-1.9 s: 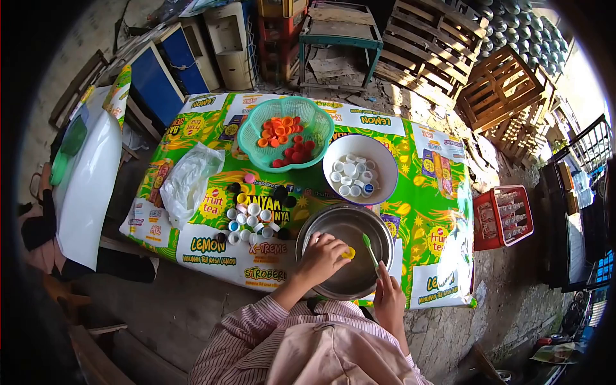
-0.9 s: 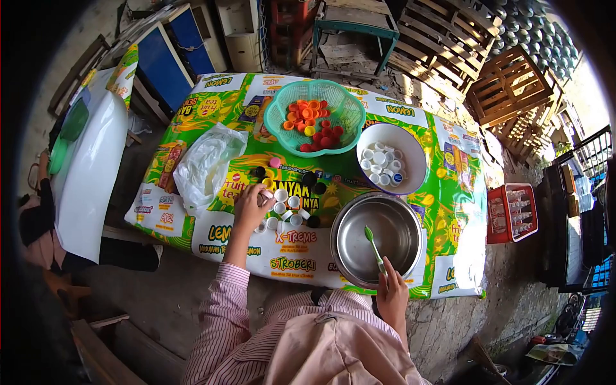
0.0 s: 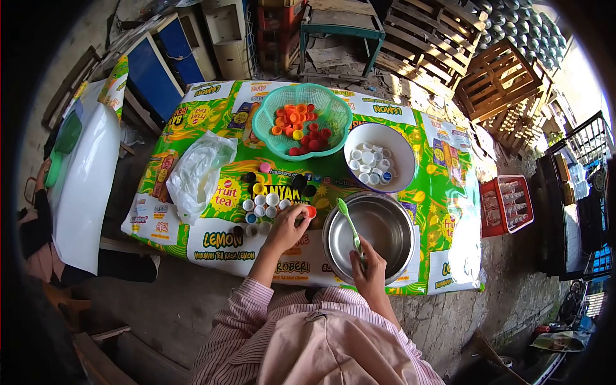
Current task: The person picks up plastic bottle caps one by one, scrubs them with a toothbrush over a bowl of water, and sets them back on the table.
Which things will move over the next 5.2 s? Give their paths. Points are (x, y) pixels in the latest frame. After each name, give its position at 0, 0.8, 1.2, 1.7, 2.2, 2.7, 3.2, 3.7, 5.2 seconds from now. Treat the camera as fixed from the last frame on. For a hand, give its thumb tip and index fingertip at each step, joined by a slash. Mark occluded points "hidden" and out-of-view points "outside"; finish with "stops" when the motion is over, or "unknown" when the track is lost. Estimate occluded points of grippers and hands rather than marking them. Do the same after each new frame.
green toothbrush: (352, 227) (384, 235) (398, 243) (409, 255) (422, 251) (422, 250) (407, 250) (401, 252) (396, 252)
red-orange bottle cap: (310, 212) (317, 199) (315, 199) (313, 203) (365, 236) (373, 242) (377, 236) stops
left hand: (309, 219)/(306, 215) (314, 225)/(315, 202) (315, 203)/(308, 201) (313, 205)/(308, 202) (364, 234)/(362, 232) (372, 241)/(373, 236) (374, 238)/(375, 227) (377, 242)/(376, 231) (371, 235)/(377, 234)
right hand: (353, 253)/(358, 236) (385, 264)/(389, 246) (400, 271)/(403, 254) (409, 279)/(413, 262) (418, 277)/(422, 263) (418, 275)/(422, 261) (412, 273)/(416, 255) (407, 275)/(409, 257) (401, 276)/(403, 258)

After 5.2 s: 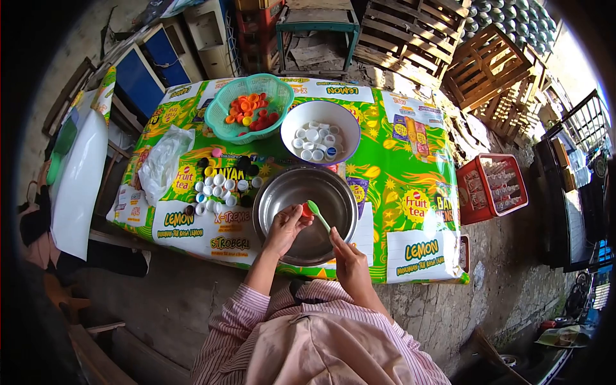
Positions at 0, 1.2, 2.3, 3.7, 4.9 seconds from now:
green toothbrush: (324, 223) (324, 222) (348, 214) (337, 220) (326, 206)
red-orange bottle cap: (306, 210) (309, 211) (318, 209) (311, 222) (235, 125)
left hand: (296, 205)/(306, 206) (301, 205)/(309, 205) (318, 217)/(322, 204) (317, 227)/(315, 220) (239, 127)/(233, 125)
right hand: (334, 252)/(331, 230) (335, 251)/(335, 227) (354, 246)/(356, 221) (350, 249)/(348, 228) (333, 240)/(338, 220)

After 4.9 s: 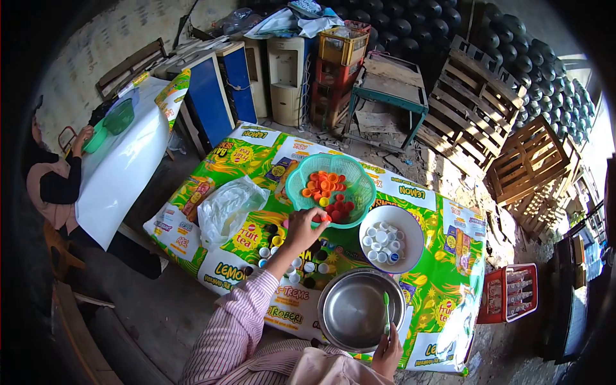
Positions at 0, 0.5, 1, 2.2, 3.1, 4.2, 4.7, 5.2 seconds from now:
green toothbrush: (387, 314) (388, 317) (379, 310) (402, 332) (408, 339) (385, 321) (388, 322) (383, 325)
left hand: (329, 222)/(323, 217) (281, 231)/(269, 216) (280, 288)/(276, 270) (365, 316)/(364, 311) (364, 314)/(376, 293) (364, 305)/(369, 307) (367, 313)/(367, 315) (366, 313)/(369, 310)
right hand: (385, 340)/(394, 326) (385, 341)/(392, 329) (380, 334)/(386, 320) (399, 353)/(406, 342) (407, 358)/(414, 347) (383, 345)/(388, 328) (387, 345)/(395, 327) (381, 349)/(388, 331)

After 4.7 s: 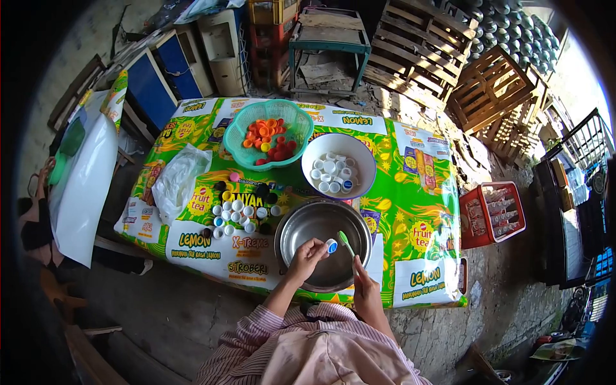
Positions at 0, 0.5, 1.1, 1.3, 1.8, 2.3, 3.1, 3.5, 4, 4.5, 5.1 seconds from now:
green toothbrush: (350, 250) (345, 255) (352, 255) (352, 256) (350, 263) (349, 261) (352, 262) (372, 259) (358, 256) stops
white bottle cap with blue top: (331, 246) (330, 244) (327, 244) (328, 246) (330, 249) (329, 248) (335, 252) (334, 249) (340, 209) hidden hidden
left hand: (325, 245)/(327, 248) (326, 245)/(329, 243) (321, 248)/(326, 241) (323, 249)/(328, 242) (325, 248)/(328, 239) (323, 245)/(330, 239) (332, 251)/(336, 233) (335, 253)/(333, 223) (342, 215)/(344, 205) (250, 184)/(242, 178) (227, 194)/(229, 195)
right hand: (357, 277)/(358, 255) (351, 283)/(352, 261) (351, 286)/(356, 263) (353, 287)/(357, 265) (354, 292)/(358, 270) (354, 290)/(357, 268) (356, 292)/(359, 271) (369, 288)/(378, 268) (364, 281)/(369, 261) (363, 275)/(365, 256) (366, 275)/(369, 257)

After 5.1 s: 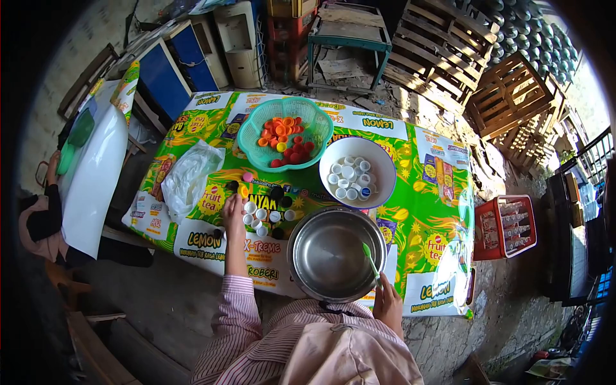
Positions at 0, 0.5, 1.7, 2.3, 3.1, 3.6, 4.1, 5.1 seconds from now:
green toothbrush: (373, 266) (380, 277) (366, 271) (374, 271) (360, 270) (356, 273) (353, 276) (363, 265)
left hand: (239, 196)/(241, 197) (340, 258)/(347, 235) (346, 261)/(337, 218) (346, 257)/(349, 225) (335, 253)/(343, 239) (334, 258)/(343, 242) (329, 260)/(342, 247) (336, 261)/(336, 247)
right hand: (378, 289)/(383, 271) (382, 301)/(389, 283) (371, 296)/(374, 277) (376, 298)/(381, 278) (368, 297)/(370, 277) (362, 302)/(366, 281) (359, 306)/(366, 283) (365, 292)/(369, 272)

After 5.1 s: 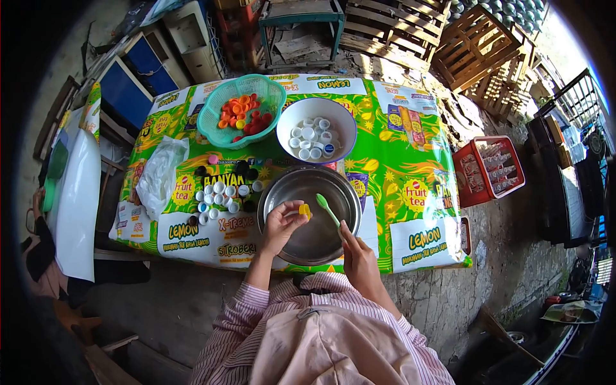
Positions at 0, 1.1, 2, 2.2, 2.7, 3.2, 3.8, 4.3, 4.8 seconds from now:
green toothbrush: (334, 218) (332, 217) (334, 221) (331, 223) (334, 224) (345, 225) (330, 219) (343, 220) (351, 215)
yellow bottle cap: (304, 211) (301, 208) (301, 215) (301, 217) (283, 194) (236, 118) stops
white bottle cap: (230, 191) (230, 191) (230, 191) (230, 191) (230, 191) (230, 191) (230, 191) (238, 186) (301, 214)
left hand: (305, 218)/(303, 205) (304, 217)/(272, 166) (303, 221)/(274, 170) (304, 223)/(274, 173) (288, 200)/(284, 188) (211, 152)/(197, 148) (236, 185)/(231, 176) (242, 188)/(236, 178) (300, 223)/(299, 196)
right hand: (342, 246)/(340, 223) (344, 249)/(340, 224) (346, 253)/(342, 228) (344, 255)/(342, 228) (347, 253)/(345, 230) (354, 252)/(354, 231) (343, 245)/(339, 222) (352, 248)/(351, 225) (361, 244)/(362, 221)

